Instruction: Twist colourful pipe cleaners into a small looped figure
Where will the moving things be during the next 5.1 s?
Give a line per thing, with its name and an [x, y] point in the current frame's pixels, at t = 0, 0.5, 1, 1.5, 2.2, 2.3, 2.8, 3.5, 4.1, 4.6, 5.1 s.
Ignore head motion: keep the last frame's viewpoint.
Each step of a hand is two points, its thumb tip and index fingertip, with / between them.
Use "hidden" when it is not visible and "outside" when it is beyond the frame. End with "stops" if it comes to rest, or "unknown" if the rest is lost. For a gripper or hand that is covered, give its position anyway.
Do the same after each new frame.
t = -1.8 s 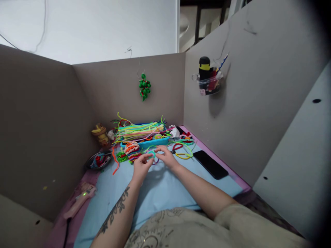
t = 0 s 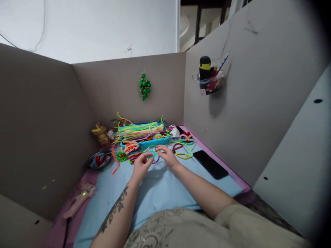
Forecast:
left hand: [153, 158]/[152, 155] [154, 159]/[152, 156] [152, 158]/[153, 153] [152, 158]/[152, 151] [151, 156]/[146, 150] [151, 156]/[146, 150] [153, 158]/[149, 152] [151, 156]/[147, 153] [154, 158]/[149, 157] stops
right hand: [158, 152]/[156, 152] [157, 153]/[157, 153] [156, 154]/[156, 154] [157, 153]/[156, 153] [156, 155]/[155, 154] [156, 154]/[155, 155] [155, 154]/[156, 157] [154, 157]/[155, 158] [156, 138]/[155, 139] [139, 138]/[136, 138] [139, 133]/[136, 134]

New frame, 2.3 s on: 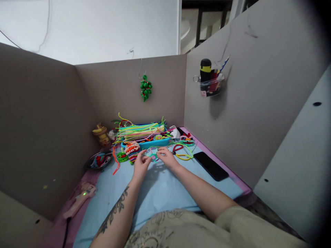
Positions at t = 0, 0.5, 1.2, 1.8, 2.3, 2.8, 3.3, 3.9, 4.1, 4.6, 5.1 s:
lavender pipe cleaner: hidden hidden hidden hidden hidden hidden [139, 127] [156, 171] [162, 174] [153, 180] [155, 164]
left hand: [152, 157]/[147, 151] [153, 158]/[149, 153] [152, 157]/[147, 154] [154, 159]/[149, 158] [155, 160]/[150, 158] [153, 159]/[150, 157] [152, 159]/[148, 157] [148, 157]/[144, 156] stops
right hand: [156, 155]/[156, 156] [156, 154]/[157, 158] [154, 158]/[156, 158] [156, 139]/[156, 140] [139, 139]/[137, 139] [140, 134]/[137, 135] [151, 137]/[150, 138] [162, 167]/[160, 166] [163, 166]/[163, 167] [156, 173]/[155, 174] [161, 159]/[161, 160]

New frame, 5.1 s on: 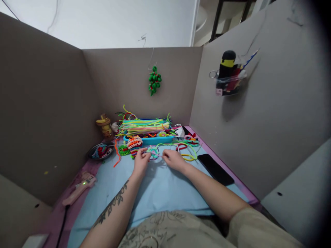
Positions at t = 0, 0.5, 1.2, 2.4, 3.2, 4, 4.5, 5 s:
lavender pipe cleaner: [157, 161] [166, 140] hidden hidden hidden hidden hidden hidden
pink pipe cleaner: hidden hidden hidden hidden hidden [164, 133] [165, 135] [178, 127]
right hand: [164, 157]/[164, 157] [173, 143]/[169, 142] [137, 134]/[137, 136] [160, 133]/[161, 130] [166, 122]/[165, 123] [171, 133]/[172, 128] [173, 139]/[170, 135] [190, 122]/[187, 123]

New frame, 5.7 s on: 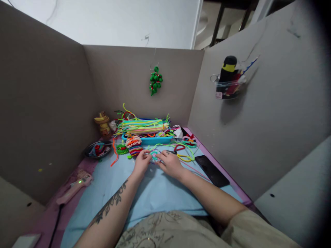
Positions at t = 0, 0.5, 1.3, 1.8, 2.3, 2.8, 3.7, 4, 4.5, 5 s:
teal and purple looped pipe cleaner figure: [155, 157] [157, 163] [160, 166] [160, 166] [159, 167] [160, 166] [159, 165] stops
pink pipe cleaner: [188, 166] [188, 170] [191, 172] hidden hidden hidden hidden hidden hidden hidden
left hand: [153, 156]/[151, 153] [155, 157]/[154, 156] [158, 164]/[159, 164] [158, 163]/[158, 162] [158, 162]/[158, 163] [158, 162]/[157, 163] [158, 163]/[159, 164] [157, 162]/[159, 161] stops
right hand: [158, 163]/[155, 157] [161, 159]/[157, 159] [162, 156]/[158, 152] [163, 161]/[160, 161] [161, 162]/[160, 163] [162, 162]/[161, 164] [162, 162]/[161, 163] [160, 160]/[160, 162] [159, 163]/[159, 162] [158, 163]/[160, 162]

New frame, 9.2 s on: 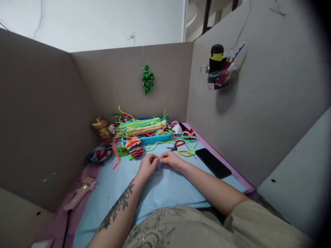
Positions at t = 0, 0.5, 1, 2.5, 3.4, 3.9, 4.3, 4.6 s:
teal and purple looped pipe cleaner figure: [159, 164] [160, 163] [159, 163] [158, 165] [159, 165] [154, 155] [153, 150] [153, 149]
left hand: [157, 159]/[158, 161] [157, 162]/[158, 162] [157, 163]/[158, 163] [156, 159]/[156, 163] [153, 156]/[152, 158] [156, 154]/[152, 149] [154, 153]/[150, 146] [154, 152]/[149, 146]

